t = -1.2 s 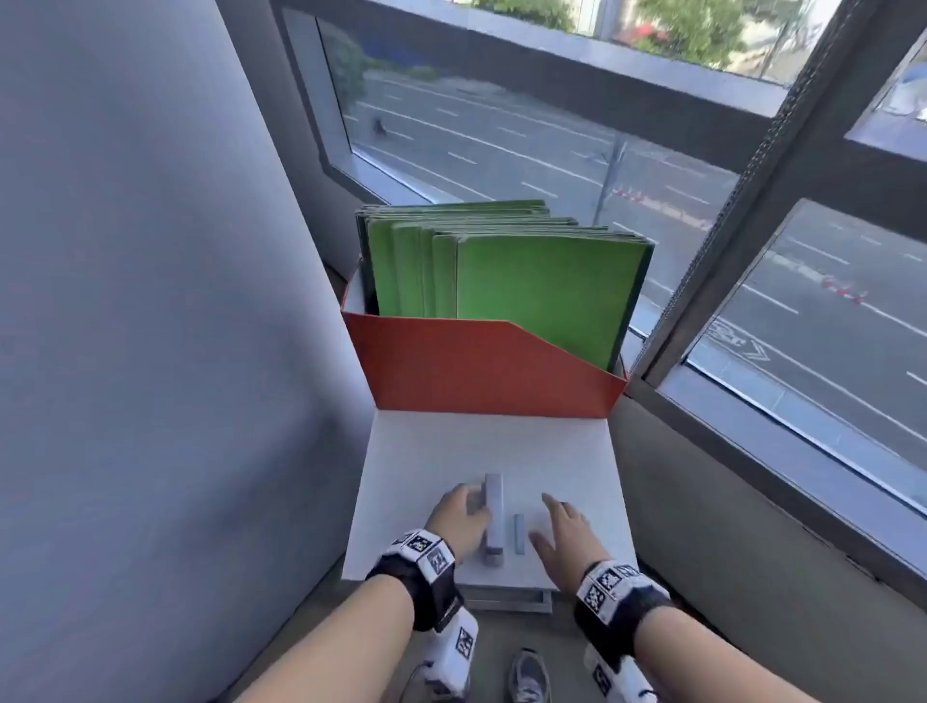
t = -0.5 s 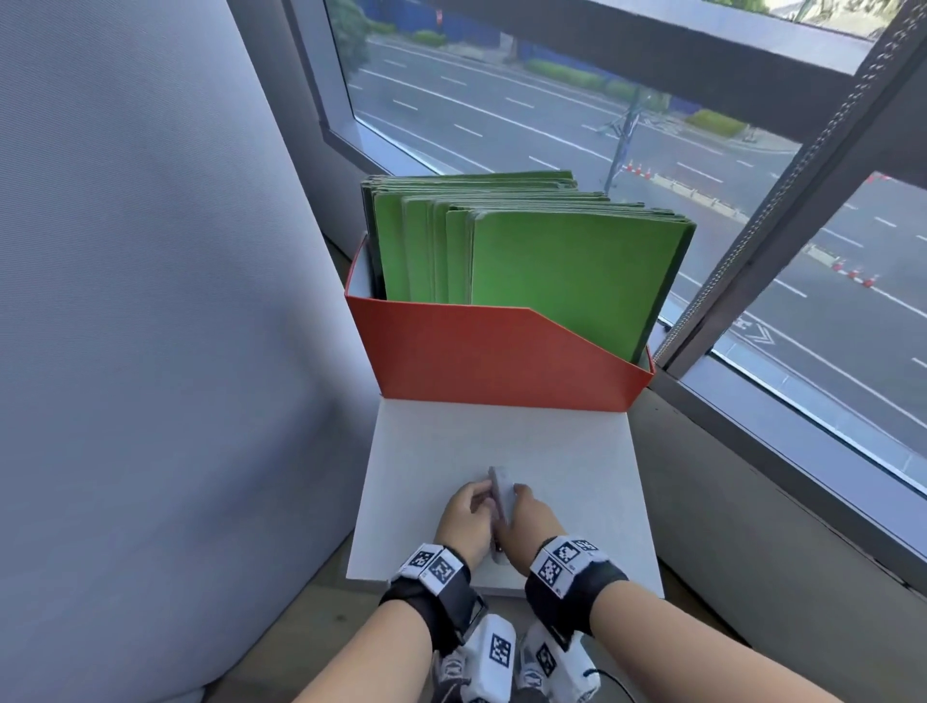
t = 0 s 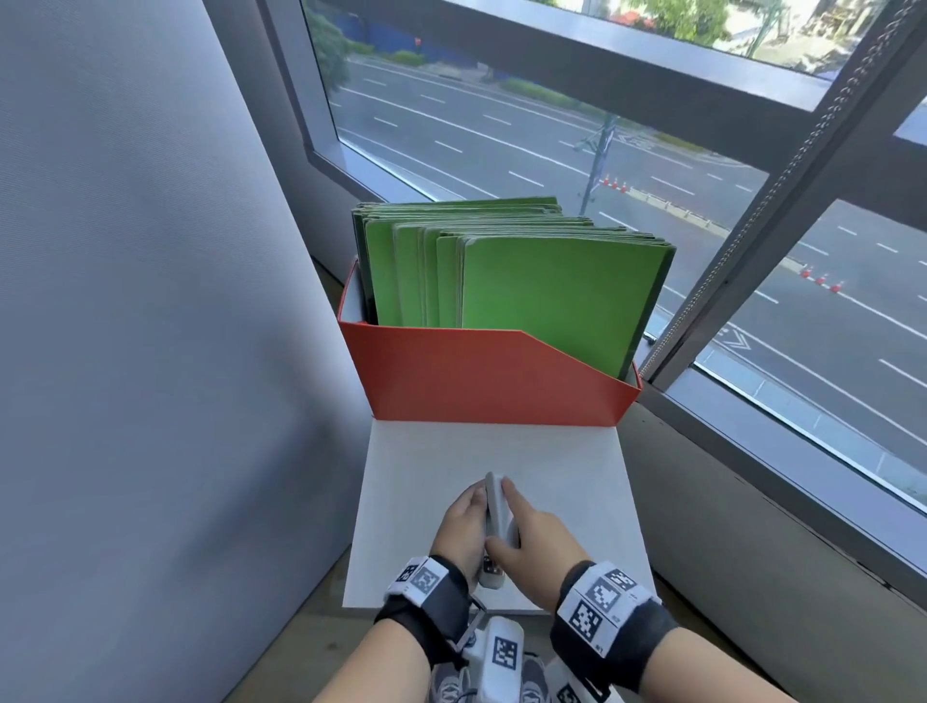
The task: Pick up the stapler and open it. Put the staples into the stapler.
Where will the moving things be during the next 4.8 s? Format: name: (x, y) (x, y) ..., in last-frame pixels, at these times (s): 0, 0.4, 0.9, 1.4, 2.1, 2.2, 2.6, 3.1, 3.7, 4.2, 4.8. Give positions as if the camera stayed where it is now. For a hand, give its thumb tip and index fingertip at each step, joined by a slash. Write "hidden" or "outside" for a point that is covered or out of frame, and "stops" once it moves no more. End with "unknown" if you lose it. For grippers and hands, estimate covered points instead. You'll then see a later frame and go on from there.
white stapler: (494, 522) (492, 522) (492, 500) (502, 514) (487, 496) (484, 499) (483, 499) (493, 500) (491, 496) (490, 497) (503, 520)
strip of staples: (531, 549) (531, 549) (531, 549) (531, 549) (531, 549) (530, 542) (530, 500) (504, 505) hidden hidden hidden
right hand: (491, 534)/(501, 474) (496, 517)/(497, 498) (510, 419)/(530, 431) (501, 412)/(527, 436) (528, 557)/(529, 523) (530, 559)/(530, 531) (535, 500)/(541, 492) (506, 512)/(507, 502) (501, 532)/(498, 517) (506, 513)/(496, 501) (508, 420)/(508, 427)

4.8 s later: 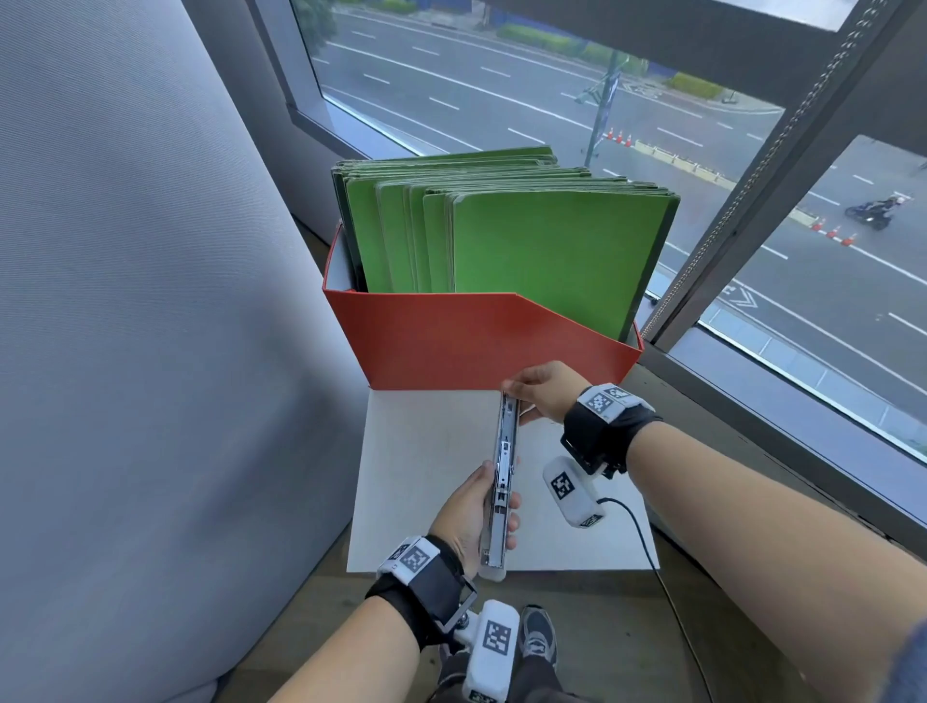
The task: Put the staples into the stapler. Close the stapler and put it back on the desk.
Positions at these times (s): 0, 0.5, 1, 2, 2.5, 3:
white stapler: (501, 486) (495, 482) (500, 478) (452, 439) (410, 421) (410, 423)
left hand: (490, 461)/(518, 465) (474, 424)/(512, 453) (511, 444)/(511, 435) (459, 432)/(447, 408) (406, 428)/(413, 407) (403, 433)/(400, 411)
right hand: (505, 386)/(505, 394) (500, 426)/(497, 412) (515, 488)/(519, 471) (460, 457)/(461, 436) (407, 440)/(400, 426) (409, 442)/(414, 420)

